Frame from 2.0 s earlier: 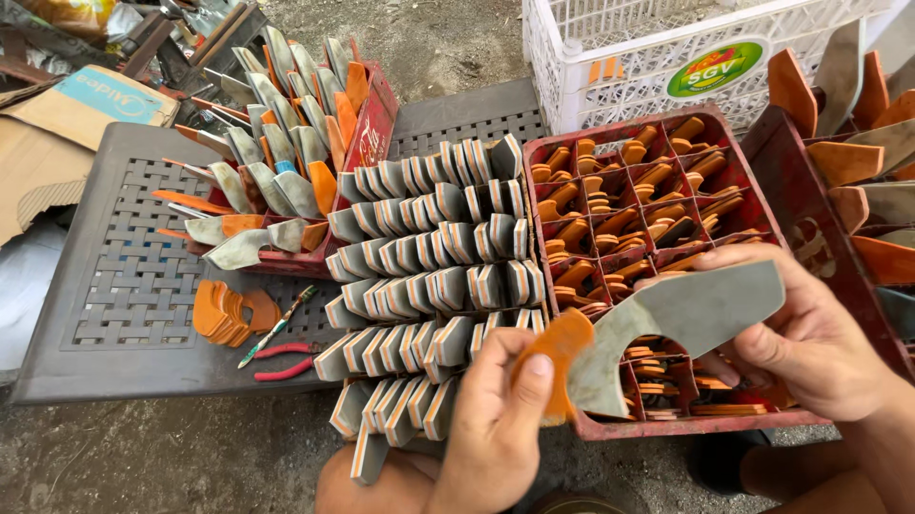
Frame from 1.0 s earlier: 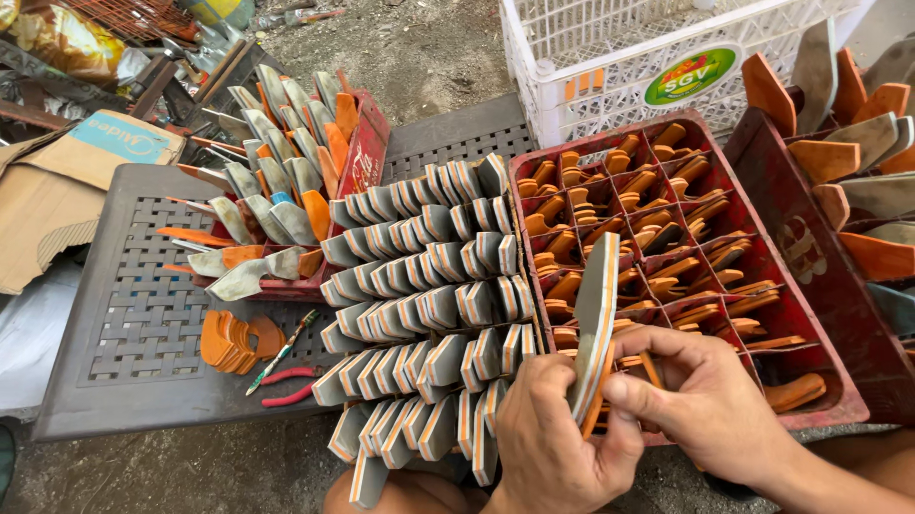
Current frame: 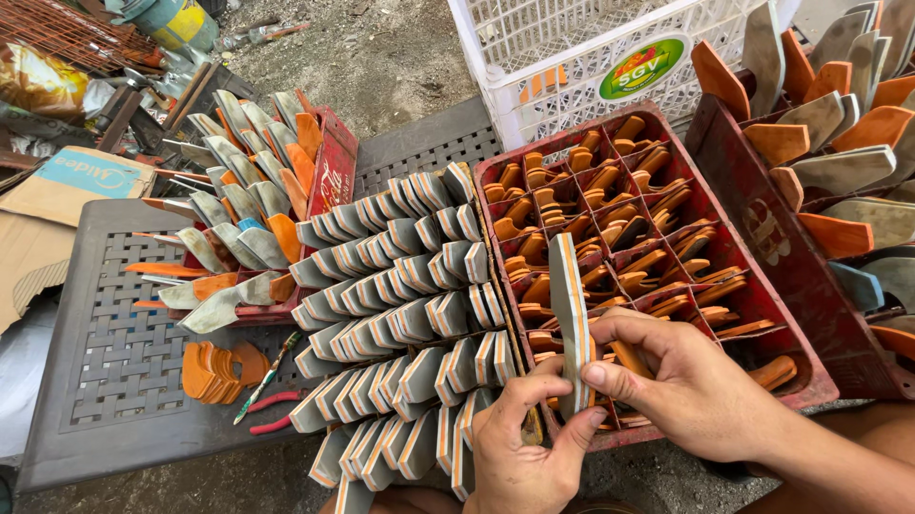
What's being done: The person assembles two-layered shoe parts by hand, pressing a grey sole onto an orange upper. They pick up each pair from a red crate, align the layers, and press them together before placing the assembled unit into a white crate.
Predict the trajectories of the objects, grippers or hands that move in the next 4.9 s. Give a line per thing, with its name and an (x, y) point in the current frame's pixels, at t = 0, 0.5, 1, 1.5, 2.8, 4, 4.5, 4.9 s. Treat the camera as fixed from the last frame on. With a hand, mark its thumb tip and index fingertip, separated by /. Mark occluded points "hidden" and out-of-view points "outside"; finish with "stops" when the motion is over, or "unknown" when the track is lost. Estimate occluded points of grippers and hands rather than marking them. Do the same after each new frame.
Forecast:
grey layered blade-shaped piece: (572, 326) (578, 314) (607, 340) (597, 337) (606, 341) (596, 360) (632, 312) (642, 314)
curved orange piece: (592, 374) (565, 380) (592, 379) (584, 369) (588, 403) (589, 425) (591, 366) (625, 397)
curved orange piece: (629, 360) (635, 347) (637, 347) (626, 347) hidden hidden hidden (690, 404)
left hand: (599, 412)/(564, 387) (532, 380)/(555, 352) (607, 395)/(621, 370) (599, 390)/(612, 376) (633, 470)/(554, 323) (639, 475)/(566, 344) (664, 489)/(545, 322) (575, 426)/(628, 377)
right hand: (592, 375)/(575, 363) (608, 374)/(578, 327) (594, 366)/(581, 352) (586, 366)/(586, 349) (604, 376)/(588, 358) (581, 394)/(565, 355) (611, 346)/(592, 313) (640, 335)/(581, 323)

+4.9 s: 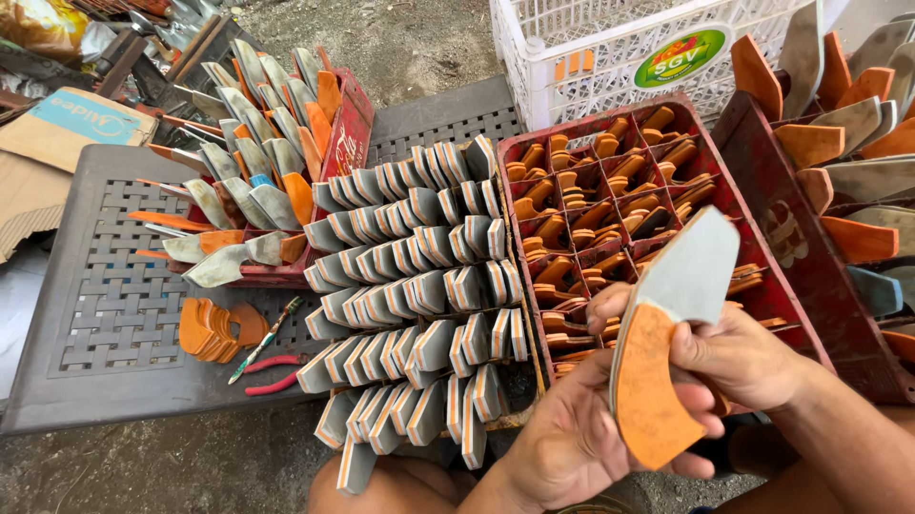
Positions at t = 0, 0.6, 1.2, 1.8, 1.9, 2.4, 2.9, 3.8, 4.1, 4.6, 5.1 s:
grey layered blade-shaped piece: (675, 303) (616, 297) (609, 306) (482, 316) (507, 299) (592, 309) (561, 293) (583, 298) (588, 296) (595, 298) (602, 285)
curved orange piece: (649, 385) (627, 338) (629, 345) (687, 316) (696, 316) (631, 358) (657, 389) (633, 339) (614, 349) (614, 348) (603, 337)
curved orange piece: (715, 397) (672, 341) (679, 362) (730, 392) (730, 389) (683, 361) (703, 294) (708, 350) (689, 352) (693, 351) hidden
left hand: (600, 410)/(655, 365) (631, 402)/(621, 330) (619, 404)/(609, 337) (580, 373)/(558, 317) (581, 381)/(559, 312) (622, 398)/(619, 332) (600, 360)/(587, 301) (615, 387)/(604, 326) (625, 391)/(613, 326) (627, 395)/(611, 324) (622, 380)/(604, 310)
right hand: (670, 323)/(605, 308) (613, 358)/(608, 333) (615, 363)/(609, 346) (682, 319)/(680, 310) (690, 318)/(693, 312) (616, 375)/(608, 337) (654, 314)/(665, 293) (624, 361)/(614, 331) (612, 370)/(613, 344) (618, 370)/(611, 341) (615, 353)/(613, 322)

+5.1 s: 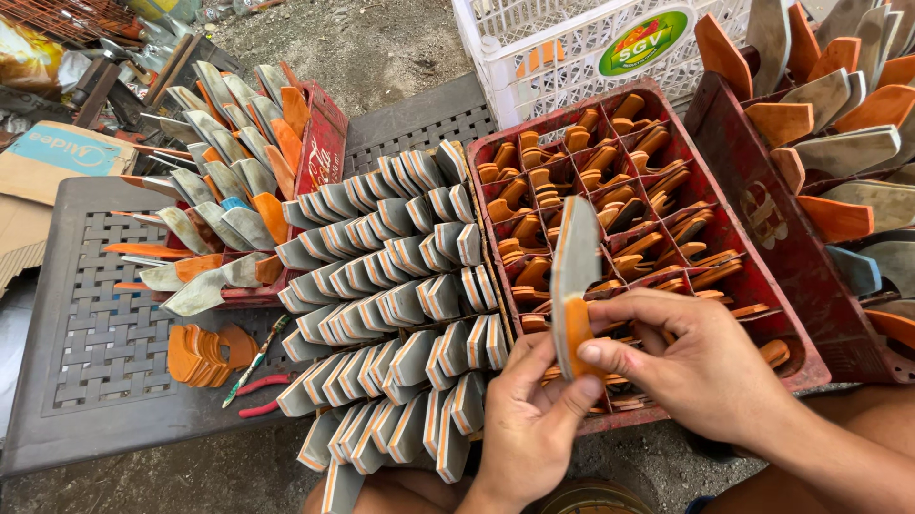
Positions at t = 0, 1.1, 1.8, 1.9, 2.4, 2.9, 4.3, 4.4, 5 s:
grey layered blade-shaped piece: (575, 286) (603, 316) (603, 319) (604, 318) (617, 306) (624, 315) (580, 339) (567, 337) (575, 371)
curved orange piece: (579, 337) (585, 344) (586, 348) (585, 347) (601, 364) (604, 379) (580, 377) (578, 390) (594, 448)
left hand: (597, 379)/(578, 310) (593, 374)/(598, 344) (590, 369)/(602, 343) (590, 369)/(603, 347) (592, 373)/(586, 338) (588, 384)/(597, 366) (593, 374)/(598, 345) (580, 368)/(591, 344) (604, 392)/(621, 362)
right hand: (592, 352)/(590, 321) (583, 341)/(585, 334) (588, 346)/(573, 325) (588, 349)/(574, 332) (604, 346)/(585, 328) (605, 353)/(591, 328) (594, 359)/(585, 299) (625, 312)/(642, 278) (605, 320)/(629, 283)

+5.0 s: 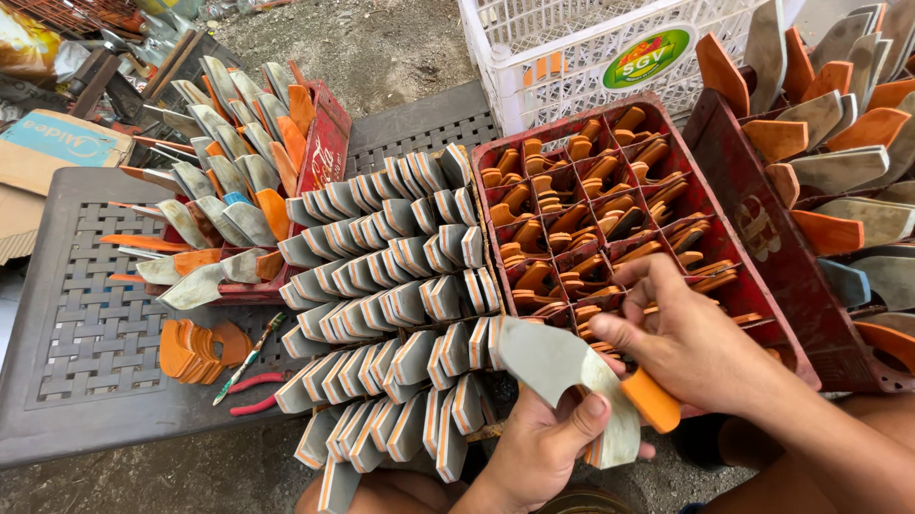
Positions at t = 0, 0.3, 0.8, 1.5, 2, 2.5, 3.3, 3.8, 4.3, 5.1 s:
grey layered blade-shaped piece: (572, 374) (554, 358) (566, 364) (544, 331) (556, 335) (559, 335) (561, 331) (551, 330) (562, 343) (569, 343)
curved orange piece: (590, 451) (573, 436) (572, 450) (552, 368) (566, 385) (568, 388) (569, 381) (563, 377) (566, 382) (574, 393)
curved orange piece: (648, 397) (625, 393) (645, 401) (595, 372) (590, 376) (589, 376) (586, 375) (577, 368) (580, 374) (596, 397)
left hand: (601, 395)/(617, 366) (580, 378)/(600, 355) (590, 389)/(611, 374) (553, 358)/(564, 330) (564, 365)/(576, 334) (567, 367)/(579, 338) (581, 377)/(582, 334) (573, 374)/(577, 336) (582, 386)/(562, 320) (591, 411)/(571, 330)
right hand: (602, 324)/(626, 288) (586, 314)/(631, 297) (599, 343)/(599, 366) (586, 355)/(583, 325) (581, 351)/(572, 326) (583, 352)/(573, 328) (582, 350)/(579, 325) (587, 447)/(561, 309) (595, 406)/(568, 325) (597, 377)/(585, 354)

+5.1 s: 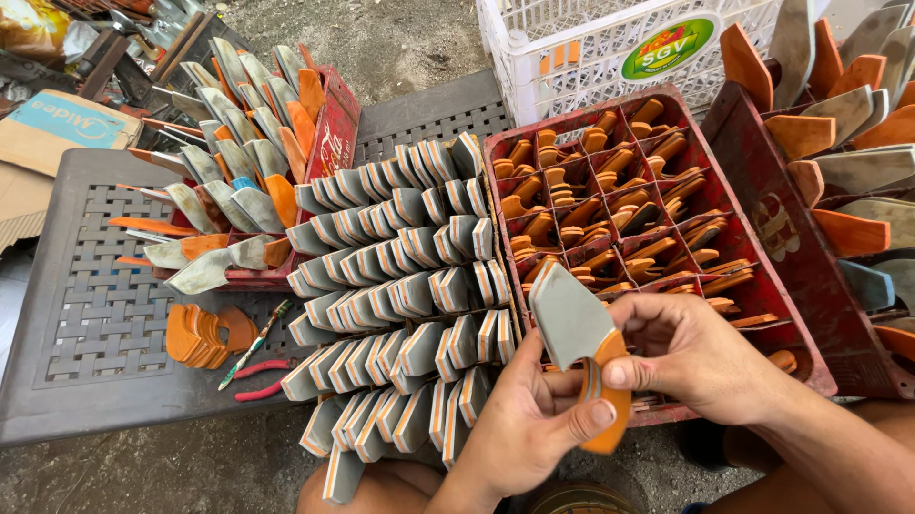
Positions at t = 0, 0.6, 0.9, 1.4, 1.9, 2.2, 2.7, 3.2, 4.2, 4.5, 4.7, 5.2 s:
grey layered blade-shaped piece: (583, 337) (623, 326) (616, 318) (622, 315) (605, 316) (605, 311) (632, 307) (639, 314) (620, 410) (610, 422) (597, 401) (588, 378)
curved orange piece: (588, 388) (622, 394) (612, 385) (613, 374) (603, 374) (601, 365) (606, 368) (617, 377) (620, 464) (621, 476) (596, 441) (579, 413)
curved orange piece: (610, 393) (626, 386) (634, 382) (648, 376) (629, 372) (623, 362) hidden hidden (643, 466) (643, 475) (618, 443) (609, 428)
left hand: (606, 407)/(586, 324) (623, 445)/(618, 380) (636, 446)/(606, 349) (641, 442)/(620, 353) (646, 430)/(629, 348) (636, 421)/(628, 349) (611, 390)/(623, 347) (608, 386)/(632, 384) (624, 382)/(646, 437) (633, 388)/(656, 424) (573, 365)/(612, 410) (547, 362)/(584, 359)
right hand: (611, 373)/(598, 349) (650, 380)/(603, 329) (647, 376)/(608, 329) (622, 350)/(639, 341) (620, 345)/(656, 345) (621, 343)/(650, 337) (620, 355)/(598, 332) (606, 330)/(597, 332) (651, 345)/(624, 387) (624, 351)/(618, 388) (644, 372)/(569, 364) (563, 401)/(548, 367)

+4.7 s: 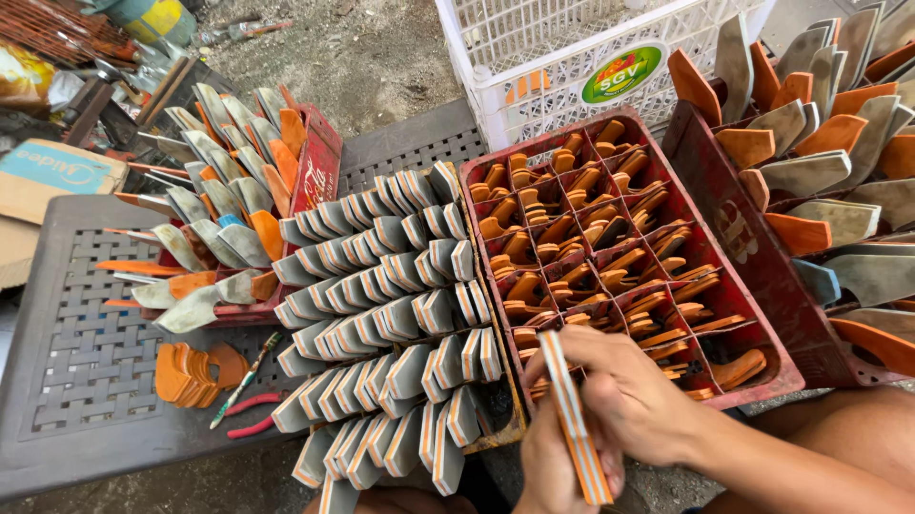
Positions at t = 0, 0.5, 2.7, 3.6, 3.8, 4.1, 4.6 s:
grey layered blade-shaped piece: (573, 414) (566, 391) hidden hidden hidden hidden hidden
curved orange piece: (575, 454) (559, 427) hidden hidden hidden hidden hidden
curved orange piece: (738, 368) (738, 368) (738, 368) (730, 364) (733, 370) (737, 375) (676, 459)
left hand: (553, 380)/(593, 421) (528, 378)/(564, 373) (523, 493)/(517, 475) (565, 490)/(542, 460) (565, 485)/(546, 456) (590, 512)/(561, 481) (645, 495)/(615, 423)
right hand: (603, 383)/(543, 379) (538, 417)/(524, 383) (510, 28)/(527, 26) (749, 370)/(765, 360) (751, 374)/(773, 367) (750, 375)/(764, 364) (729, 463)/(689, 415)

